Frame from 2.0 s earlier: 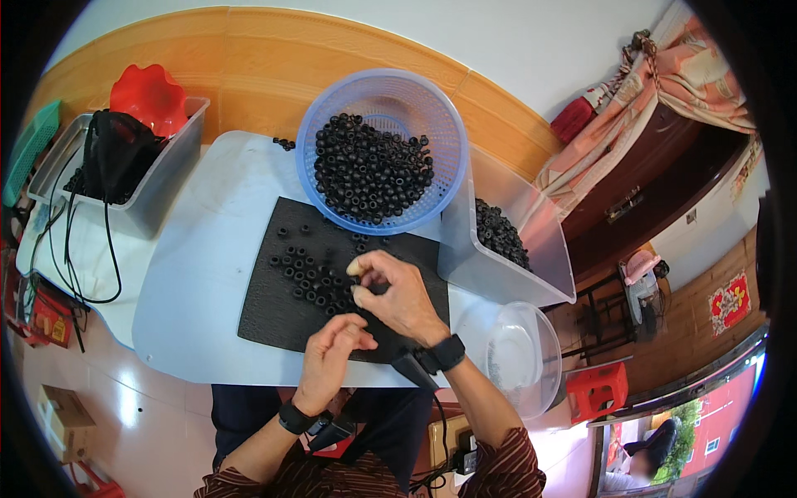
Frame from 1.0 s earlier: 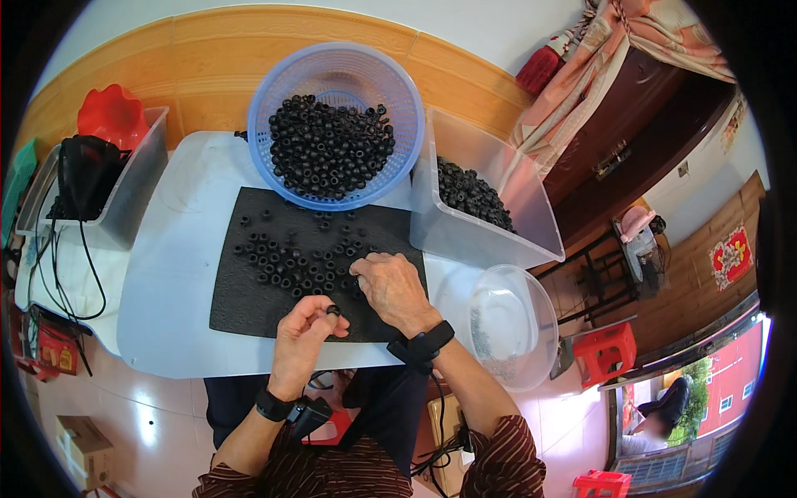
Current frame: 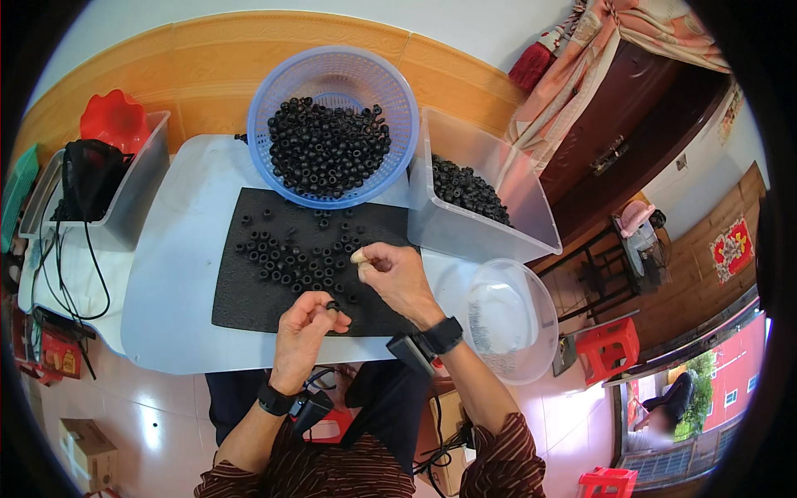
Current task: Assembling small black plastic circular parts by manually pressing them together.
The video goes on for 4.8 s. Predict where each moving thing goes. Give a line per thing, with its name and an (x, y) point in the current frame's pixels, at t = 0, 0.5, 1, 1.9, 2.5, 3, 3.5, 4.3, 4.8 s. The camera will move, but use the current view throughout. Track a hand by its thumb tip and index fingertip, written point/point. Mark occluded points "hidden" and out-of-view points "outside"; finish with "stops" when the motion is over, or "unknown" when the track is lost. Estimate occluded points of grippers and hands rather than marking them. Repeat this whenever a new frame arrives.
right hand: (363, 271)/(358, 264) (342, 298)/(340, 289) (327, 255)/(324, 247) (354, 289)/(345, 282) (350, 305)/(341, 298) (355, 301)/(342, 295) (353, 299)/(342, 292) (346, 306)/(337, 293) (345, 325)/(337, 291)

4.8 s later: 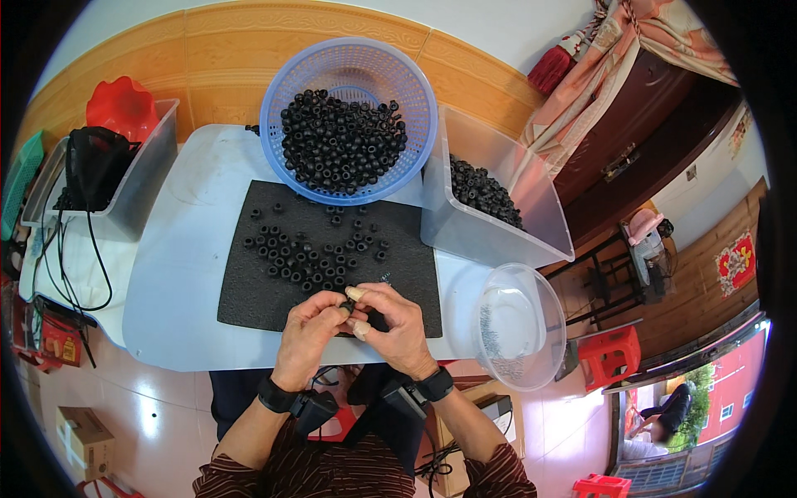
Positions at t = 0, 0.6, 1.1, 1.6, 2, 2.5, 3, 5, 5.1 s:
black plastic ring: (349, 306) (347, 307) (354, 302) (364, 298) (369, 297) (371, 298) (369, 294) hidden hidden
small black plastic insert: (350, 303) (348, 304) (356, 299) (365, 295) (370, 294) (372, 295) (371, 291) hidden hidden
left hand: (341, 308)/(352, 302) (337, 308)/(347, 306) (344, 310)/(350, 304) (382, 312)/(366, 275) (381, 308)/(369, 279) (384, 308)/(375, 282) (377, 307)/(370, 281) (337, 310)/(347, 311) (338, 309)/(348, 310)
right hand: (354, 325)/(348, 291) (349, 317)/(350, 291) (350, 314)/(353, 288) (361, 307)/(359, 280) (366, 303)/(363, 280) (368, 302)/(366, 282) (365, 300)/(363, 282) (314, 240)/(306, 233) (317, 240)/(308, 233)

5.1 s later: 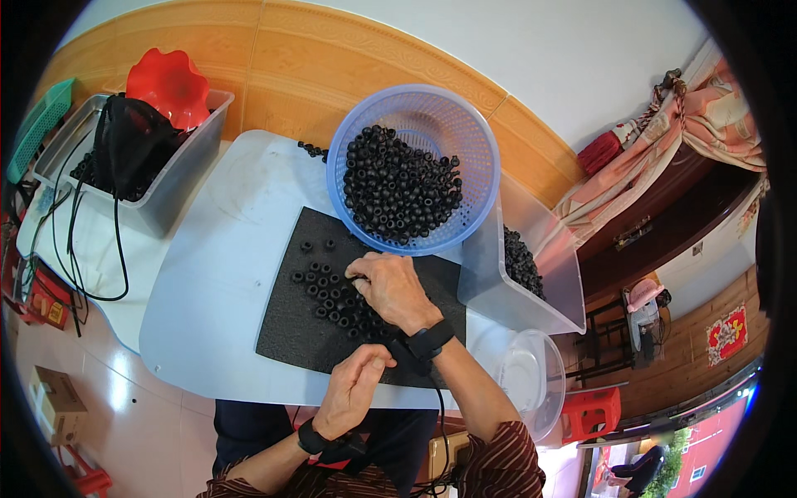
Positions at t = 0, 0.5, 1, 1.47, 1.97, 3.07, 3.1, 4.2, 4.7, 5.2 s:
black plastic ring: hidden (363, 284) (384, 352) (370, 355) (376, 357) (380, 356) (378, 356) (386, 361) (381, 357) (380, 357)
left hand: (381, 359)/(386, 358) (376, 358)/(381, 354) (380, 359)/(385, 347) (367, 360)/(372, 350) (373, 362)/(377, 353) (381, 364)/(383, 354) stops
right hand: (359, 283)/(352, 274) (364, 297)/(360, 278) (407, 353)/(397, 339) (436, 341)/(435, 330) (426, 325)/(423, 315) (391, 357)/(388, 350) (391, 357)/(388, 351) (366, 286)/(362, 277) (406, 343)/(395, 331) (399, 356)/(391, 341)

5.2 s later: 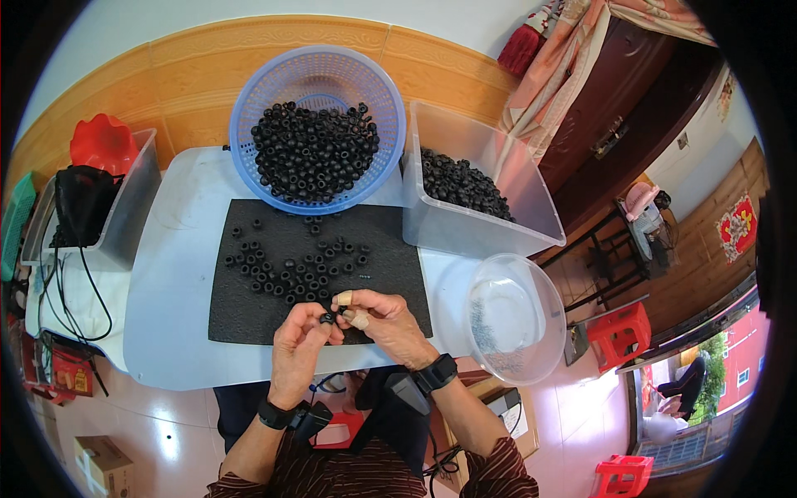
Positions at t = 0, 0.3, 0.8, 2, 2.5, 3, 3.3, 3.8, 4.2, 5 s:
right hand: (348, 313)/(335, 299) (350, 303)/(339, 295) (344, 308)/(330, 298) (337, 305)/(331, 302) (339, 307)/(329, 301) (337, 303)/(333, 299) (337, 307)/(331, 302) (340, 317)/(329, 295) (336, 327)/(332, 298) (339, 319)/(339, 296)

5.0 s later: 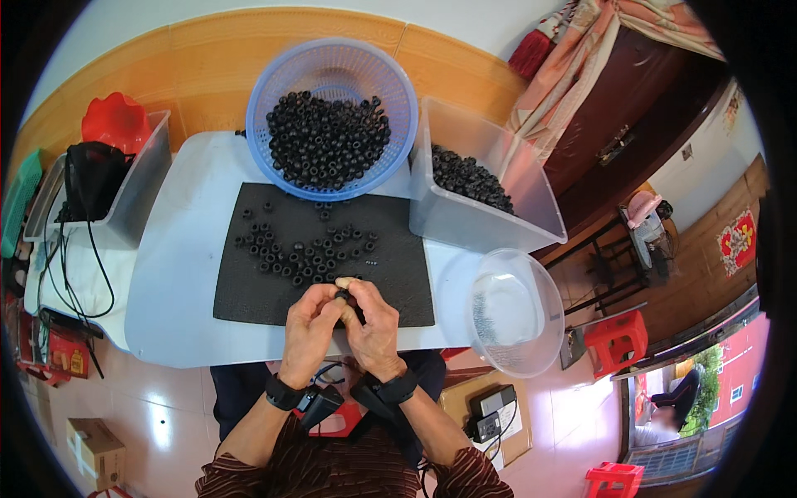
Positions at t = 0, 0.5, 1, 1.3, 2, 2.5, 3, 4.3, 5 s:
black plastic ring: (342, 295) (351, 290) (359, 291) (357, 290) (358, 288) (360, 292) (364, 287) (362, 298) (369, 328)
small black plastic insert: (344, 293) (352, 288) (359, 289) (357, 288) (358, 286) (360, 289) (364, 285) (363, 297) (369, 326)
left hand: (337, 304)/(342, 297) (368, 297)/(356, 269) (366, 299)/(361, 273) (367, 298)/(357, 269) (367, 296)/(360, 273) (371, 304)/(360, 273) (370, 303)/(359, 273) (353, 303)/(361, 292) (360, 330)/(356, 290)
right hand: (344, 304)/(346, 280) (354, 300)/(350, 275) (358, 297)/(354, 275) (357, 297)/(350, 276) (357, 295)/(353, 277) (363, 297)/(352, 280) (363, 296)/(356, 277) (373, 302)/(368, 294) (370, 345)/(354, 313)

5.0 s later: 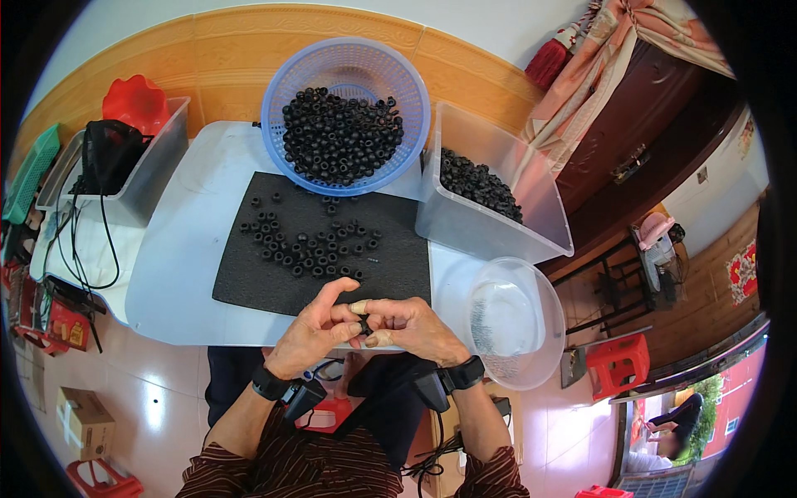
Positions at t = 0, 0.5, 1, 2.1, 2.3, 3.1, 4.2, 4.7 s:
black plastic ring: (365, 324) (365, 315) (359, 311) hidden hidden (359, 304) (363, 294) (362, 292)
small black plastic insert: (365, 321) (365, 312) (360, 309) hidden hidden (360, 303) (363, 293) (362, 291)
left hand: (356, 324)/(356, 285) (358, 314)/(353, 283) (352, 306)/(352, 285) (353, 309)/(354, 284) (350, 311)/(354, 287) (350, 300)/(352, 287) (381, 310)/(368, 274) (375, 305)/(368, 279)
right hand: (364, 340)/(352, 307) (362, 331)/(352, 308) (357, 327)/(348, 301) (358, 331)/(351, 312) (354, 331)/(350, 313) (357, 321)/(355, 299) (361, 303)/(356, 282) (360, 299)/(355, 285)

